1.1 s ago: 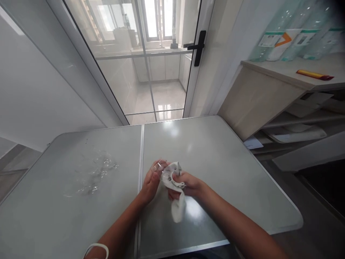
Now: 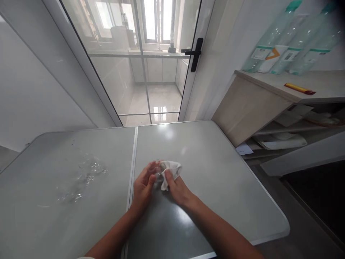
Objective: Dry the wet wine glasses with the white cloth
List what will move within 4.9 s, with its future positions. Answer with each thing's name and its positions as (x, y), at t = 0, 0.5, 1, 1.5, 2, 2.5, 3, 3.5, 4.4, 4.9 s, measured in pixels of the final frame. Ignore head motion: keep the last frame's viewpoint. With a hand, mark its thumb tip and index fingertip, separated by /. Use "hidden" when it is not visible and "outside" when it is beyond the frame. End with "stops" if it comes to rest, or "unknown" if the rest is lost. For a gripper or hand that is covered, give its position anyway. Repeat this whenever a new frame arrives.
white cloth: (170, 173) (163, 190) (184, 153) (167, 161) (170, 166) (163, 169) (163, 166) (165, 169) (173, 183) (166, 192)
clear wine glass: (158, 173) (155, 173) (150, 170) (157, 177) (151, 171) (165, 186) (165, 186) (168, 186) (143, 173) (149, 172)
left hand: (155, 175)/(154, 163) (145, 172)/(153, 161) (148, 174)/(141, 161) (158, 187)/(150, 176) (152, 180)/(140, 168) (164, 193)/(164, 184) (163, 192)/(164, 182) (164, 194)/(164, 183) (151, 177)/(138, 165) (154, 175)/(145, 162)
right hand: (165, 169)/(158, 162) (160, 185)/(161, 186) (181, 160)/(180, 157) (169, 164)/(169, 162) (180, 156)/(169, 158) (165, 170)/(166, 166) (165, 169)/(166, 163) (166, 169)/(168, 165) (172, 184)/(161, 173) (170, 196)/(151, 181)

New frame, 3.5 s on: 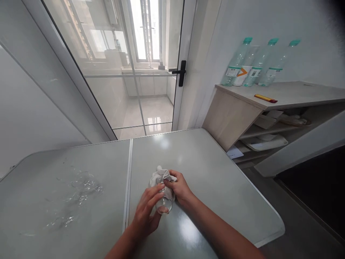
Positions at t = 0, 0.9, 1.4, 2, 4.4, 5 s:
white cloth: (161, 180) (169, 194) (164, 204) (165, 193) hidden (167, 191)
clear wine glass: (164, 196) (138, 185) (144, 184) (156, 173) (162, 157) (162, 157)
left hand: (162, 206)/(161, 193) (147, 189)/(134, 177) (150, 186)/(141, 174) (149, 185)/(137, 176) (157, 206)/(162, 188) (157, 204)/(160, 186)
right hand: (162, 180)/(164, 176) (169, 194)/(157, 184) (168, 208)/(148, 194) (169, 195)/(155, 178) unknown

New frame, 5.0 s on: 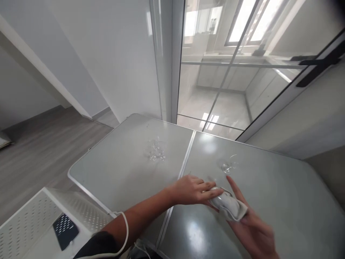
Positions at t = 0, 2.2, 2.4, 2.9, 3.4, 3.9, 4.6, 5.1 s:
white cloth: (231, 206) hidden hidden (225, 225) (223, 210) (212, 181) (222, 181) (223, 190)
clear wine glass: (218, 198) hidden hidden (212, 221) (203, 219) (205, 181) (211, 179) (198, 183)

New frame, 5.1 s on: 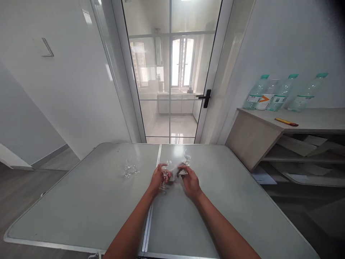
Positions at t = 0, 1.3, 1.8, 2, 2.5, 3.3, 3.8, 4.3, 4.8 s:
white cloth: (180, 173) (181, 169) (179, 175) (179, 173) (182, 177) (179, 169) (184, 170) (184, 169) (170, 188)
clear wine glass: (165, 176) (174, 173) (176, 178) (176, 177) (179, 177) (176, 172) (177, 172) (175, 173) (176, 193)
left hand: (160, 164)/(168, 165) (171, 177)/(172, 167) (173, 179)/(175, 172) (175, 180)/(174, 172) (174, 178)/(175, 177) (171, 175)/(172, 175) (174, 177)/(175, 177) (171, 175)/(172, 182) unknown
right hand: (186, 167)/(181, 164) (184, 169)/(183, 165) (184, 177)/(175, 167) (185, 176)/(176, 170) (185, 174)/(185, 177) (182, 171)/(177, 163) (185, 171)/(185, 174) (186, 171)/(183, 170) (181, 193)/(171, 185)

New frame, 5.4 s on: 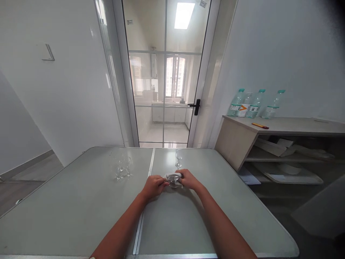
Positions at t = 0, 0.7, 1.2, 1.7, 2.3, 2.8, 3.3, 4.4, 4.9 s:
white cloth: (174, 179) (175, 179) (176, 177) (176, 176) (176, 178) (169, 172) (168, 182) (166, 187) (170, 177)
clear wine glass: (171, 181) (171, 179) (173, 180) (171, 177) (171, 178) (166, 175) (161, 172) stops
left hand: (168, 183)/(166, 187) (169, 181)/(166, 187) (170, 182)/(167, 188) (167, 178)/(166, 180) (169, 176)/(167, 186) (168, 174)/(168, 180) (164, 170)/(160, 167) (164, 172)/(163, 165) (164, 171)/(160, 164)
right hand: (180, 180)/(176, 181) (174, 179)/(174, 181) (176, 180)/(174, 178) (174, 176)/(172, 177) (182, 174)/(181, 178) (169, 174)/(168, 173) (168, 182)/(167, 180) (168, 186)/(168, 186) (170, 179)/(169, 179)

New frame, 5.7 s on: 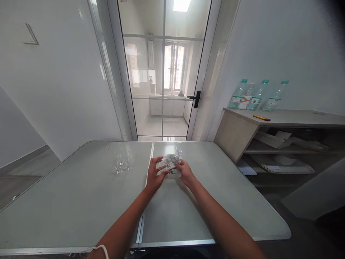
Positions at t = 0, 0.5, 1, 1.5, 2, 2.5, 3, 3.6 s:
white cloth: (169, 163) (173, 166) (168, 173) (181, 185) (184, 201) (182, 201) (189, 183) (187, 176)
clear wine glass: (165, 165) (168, 169) (161, 165) (161, 165) (161, 167) (167, 164) (190, 156) (189, 152)
left hand: (169, 170)/(163, 159) (172, 173)/(167, 161) (164, 166)/(158, 157) (167, 166)/(160, 157) (166, 165)/(160, 157) (169, 167)/(161, 155) (164, 163)/(161, 160) (158, 162)/(162, 169)
right hand: (174, 162)/(173, 162) (174, 164)/(175, 161) (170, 164)/(168, 159) (178, 170)/(176, 172) (170, 185)/(162, 178) (172, 183)/(165, 175) (190, 170)/(189, 162) (190, 162)/(188, 159)

